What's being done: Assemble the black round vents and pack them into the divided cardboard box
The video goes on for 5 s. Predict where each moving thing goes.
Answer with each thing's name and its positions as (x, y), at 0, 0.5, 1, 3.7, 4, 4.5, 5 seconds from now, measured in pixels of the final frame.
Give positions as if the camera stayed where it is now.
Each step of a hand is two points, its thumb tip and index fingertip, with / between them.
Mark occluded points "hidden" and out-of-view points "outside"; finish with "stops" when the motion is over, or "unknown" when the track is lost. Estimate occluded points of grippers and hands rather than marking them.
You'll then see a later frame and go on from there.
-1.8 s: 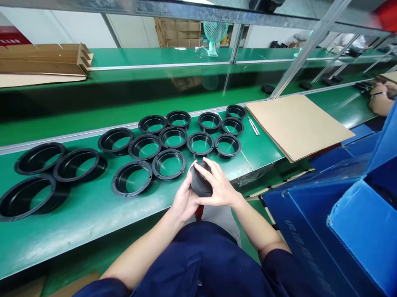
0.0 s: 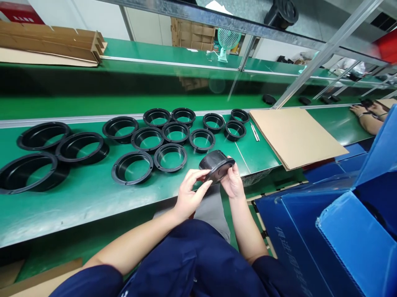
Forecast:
black round slatted vent cover: (220, 171) (207, 184) (203, 175) hidden hidden hidden hidden
black flanged vent ring: (215, 165) (199, 180) (194, 176) hidden hidden hidden hidden
left hand: (211, 182)/(210, 172) (197, 179)/(197, 160) (195, 178)/(187, 159) unknown
right hand: (229, 166)/(227, 153) (218, 173)/(212, 163) (191, 196)/(205, 157) (121, 222)/(120, 218) (111, 230)/(107, 234) (226, 115)/(223, 112) (234, 123)/(234, 120)

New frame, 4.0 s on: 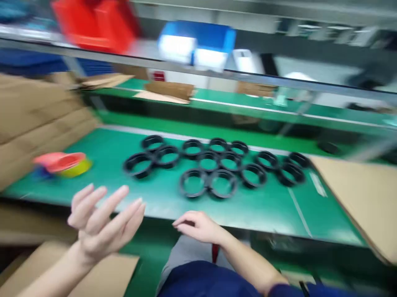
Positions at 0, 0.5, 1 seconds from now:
left hand: (146, 203)/(145, 206) (263, 217)/(281, 216) (261, 213)/(270, 213)
right hand: (181, 225)/(175, 228) (294, 157)/(289, 153) (299, 166)/(298, 163)

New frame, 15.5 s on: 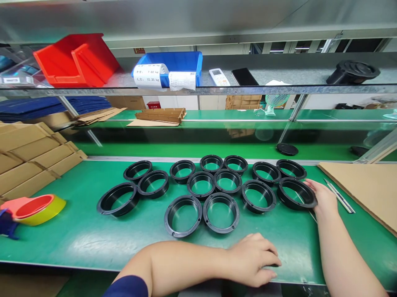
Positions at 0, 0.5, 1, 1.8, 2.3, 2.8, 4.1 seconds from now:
black round slatted vent cover: (287, 148) (287, 148) (287, 148) (287, 148) (287, 148) (272, 109) (262, 220)
left hand: (279, 285)/(280, 268) (279, 285)/(280, 268) (278, 286)/(280, 269) (271, 272)/(280, 266) unknown
right hand: (307, 182)/(308, 181) (307, 182)/(307, 180) (308, 182)/(308, 180) (317, 178)/(316, 179) (294, 146)/(294, 147) (281, 134)/(283, 137) (281, 225)/(263, 213)

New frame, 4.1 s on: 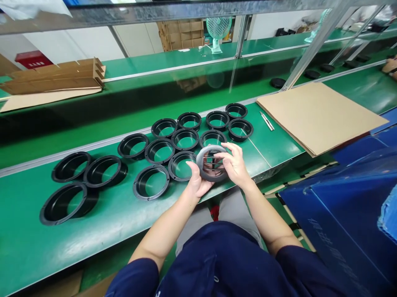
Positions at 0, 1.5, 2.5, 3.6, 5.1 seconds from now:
black round slatted vent cover: (213, 163) (216, 165) (217, 167) (240, 133) (153, 254)
black flanged vent ring: (240, 130) (240, 130) (240, 130) (240, 130) (166, 215)
left hand: (187, 156)/(215, 151) (198, 155)/(218, 154) (207, 158)/(221, 155) (216, 163)/(226, 157) outside/(131, 255)
right hand: (225, 160)/(214, 157) (236, 163)/(220, 155) (211, 190)/(212, 155) (230, 143)/(240, 123) (147, 236)/(136, 214)

